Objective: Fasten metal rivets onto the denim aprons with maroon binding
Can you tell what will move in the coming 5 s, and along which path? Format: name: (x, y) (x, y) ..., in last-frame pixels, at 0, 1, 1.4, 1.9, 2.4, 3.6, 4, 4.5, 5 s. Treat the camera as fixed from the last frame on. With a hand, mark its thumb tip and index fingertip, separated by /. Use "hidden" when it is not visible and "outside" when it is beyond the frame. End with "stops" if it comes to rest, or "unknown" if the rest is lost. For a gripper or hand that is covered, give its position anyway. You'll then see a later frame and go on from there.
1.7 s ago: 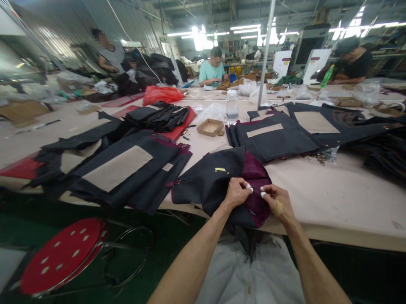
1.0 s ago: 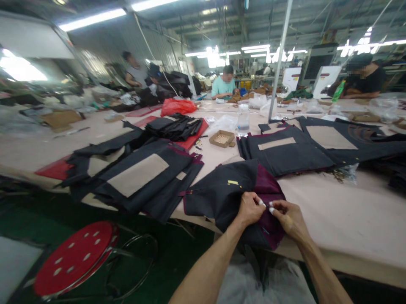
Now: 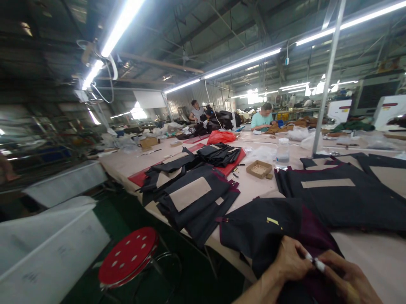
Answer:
dark denim apron with maroon binding: (276, 235) (275, 234) (276, 234) (272, 226) (273, 225) (269, 215) (269, 214) (273, 222) (276, 224)
left hand: (313, 268)/(310, 261) (315, 265)/(310, 256) (301, 254)/(298, 245) (300, 245)/(299, 239) (300, 241)/(301, 238) (295, 235)/(296, 232) (294, 233)/(295, 231) (297, 240)/(297, 235) (296, 243)/(298, 240)
right hand: (321, 269)/(319, 270) (317, 263)/(315, 262) (310, 266)/(306, 256) (314, 255)/(312, 250) (314, 248)/(316, 251) (336, 242)/(336, 241) (384, 225)/(382, 223) (384, 228)/(389, 230) (340, 239)/(340, 240)

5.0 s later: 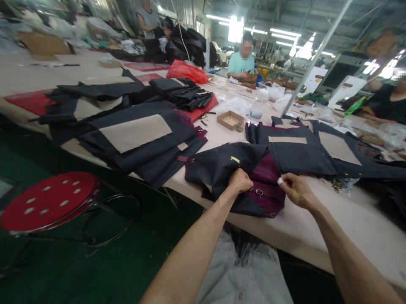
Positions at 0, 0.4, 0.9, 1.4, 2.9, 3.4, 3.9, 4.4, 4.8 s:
dark denim apron with maroon binding: (233, 175) (231, 175) (230, 174) (230, 174) (230, 176) (231, 174) (241, 184) (264, 281) (257, 284)
left hand: (247, 189)/(249, 186) (247, 187)/(248, 186) (247, 185)/(248, 185) (246, 185)/(248, 185) (246, 184)/(247, 182) (245, 189)/(247, 185) (214, 176)/(207, 171) (239, 183)/(234, 171) (250, 175)/(258, 159)
right hand: (281, 183)/(280, 184) (257, 191)/(255, 191) (256, 189)/(255, 188) (258, 188)/(255, 186) (255, 190)/(256, 187) (261, 191)/(263, 190) (266, 240)/(258, 237) (283, 283)/(290, 232) (277, 268)/(263, 256)

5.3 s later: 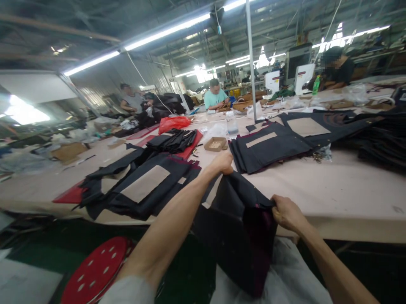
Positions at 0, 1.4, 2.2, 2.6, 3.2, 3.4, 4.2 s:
dark denim apron with maroon binding: (236, 226) (239, 209) (234, 210) stops
left hand: (237, 167)/(233, 162) (242, 182)/(244, 183) (244, 183)/(248, 178) (244, 183)/(248, 182) (247, 180)/(251, 180) stops
right hand: (276, 209)/(271, 205) (263, 180)/(261, 183) (259, 178)/(259, 175) (260, 183)/(257, 181) (259, 181)/(260, 180) (259, 180)/(260, 180) (260, 181)/(262, 184)

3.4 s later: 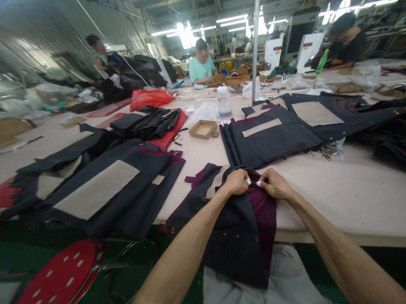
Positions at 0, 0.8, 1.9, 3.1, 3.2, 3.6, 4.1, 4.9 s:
dark denim apron with maroon binding: (228, 224) (228, 224) (222, 218) (226, 224) (226, 225) (228, 227) (229, 226) (227, 222)
left hand: (245, 184)/(249, 184) (248, 184)/(248, 180) (246, 191)/(254, 188) (242, 194)/(252, 191) (243, 195)/(252, 191) (243, 196)/(251, 192) (242, 196)/(249, 195) (240, 195)/(244, 195)

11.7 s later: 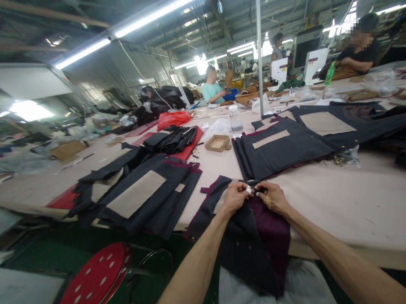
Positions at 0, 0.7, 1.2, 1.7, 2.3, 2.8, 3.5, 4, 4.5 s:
small metal buckle: (253, 191) (255, 189) (260, 194) (260, 193) (258, 193) (260, 196) (261, 195) stops
right hand: (262, 196)/(258, 191) (263, 195)/(262, 194) (265, 197)/(262, 195) (265, 195)/(265, 193) (264, 196)/(262, 194) (263, 202)/(261, 193) (263, 197)/(263, 199) (262, 195)/(263, 196) (262, 193)/(262, 195)

